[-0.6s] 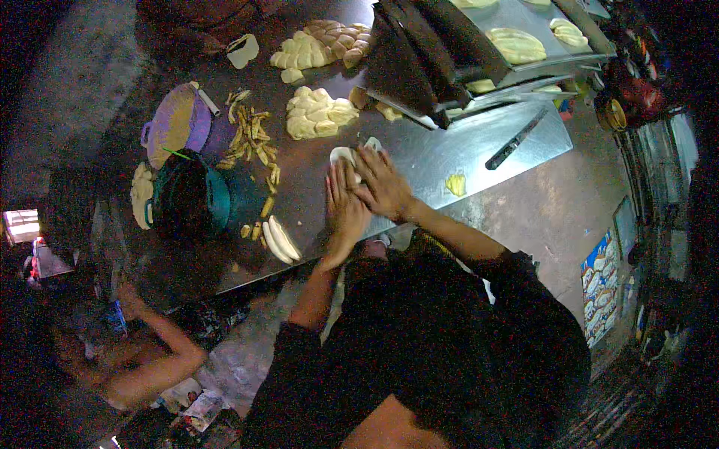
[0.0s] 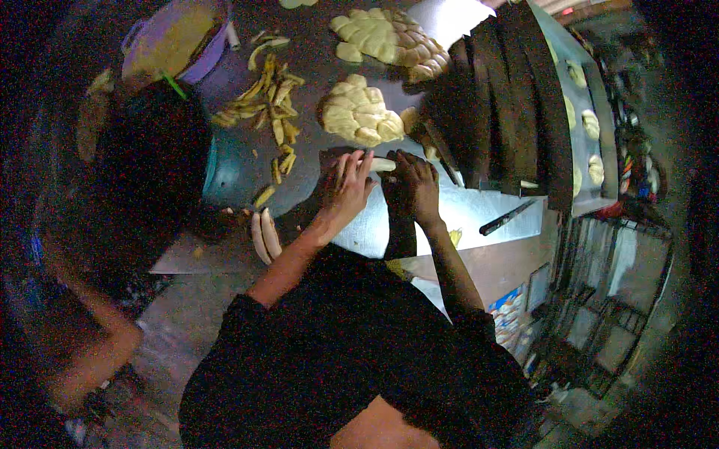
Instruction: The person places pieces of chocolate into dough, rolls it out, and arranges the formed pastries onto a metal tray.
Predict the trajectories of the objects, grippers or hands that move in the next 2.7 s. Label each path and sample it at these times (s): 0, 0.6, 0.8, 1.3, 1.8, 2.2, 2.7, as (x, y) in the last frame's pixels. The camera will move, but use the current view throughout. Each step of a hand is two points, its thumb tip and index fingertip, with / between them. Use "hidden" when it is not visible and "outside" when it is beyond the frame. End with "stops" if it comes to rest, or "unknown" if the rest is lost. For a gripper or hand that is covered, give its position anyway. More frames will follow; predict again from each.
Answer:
pale dough piece rolled into a log: (376, 165) (294, 220) (302, 226) (276, 214) (259, 245) (368, 226) (383, 220)
pair of pale dough rolls: (265, 236) (265, 236) (265, 236) (263, 230) (258, 249) (382, 240) (390, 214)
left hand: (372, 179)/(370, 155) (295, 250)/(276, 237) (314, 249)/(297, 242) (265, 246)/(260, 233) (254, 251)/(240, 243) (345, 225)/(344, 202) (355, 218)/(354, 202)
right hand: (399, 177)/(401, 154) (304, 209)/(290, 205) (300, 212)/(284, 207) (263, 194)/(250, 187) (240, 230)/(236, 224) (395, 246)/(405, 231) (457, 226)/(456, 216)

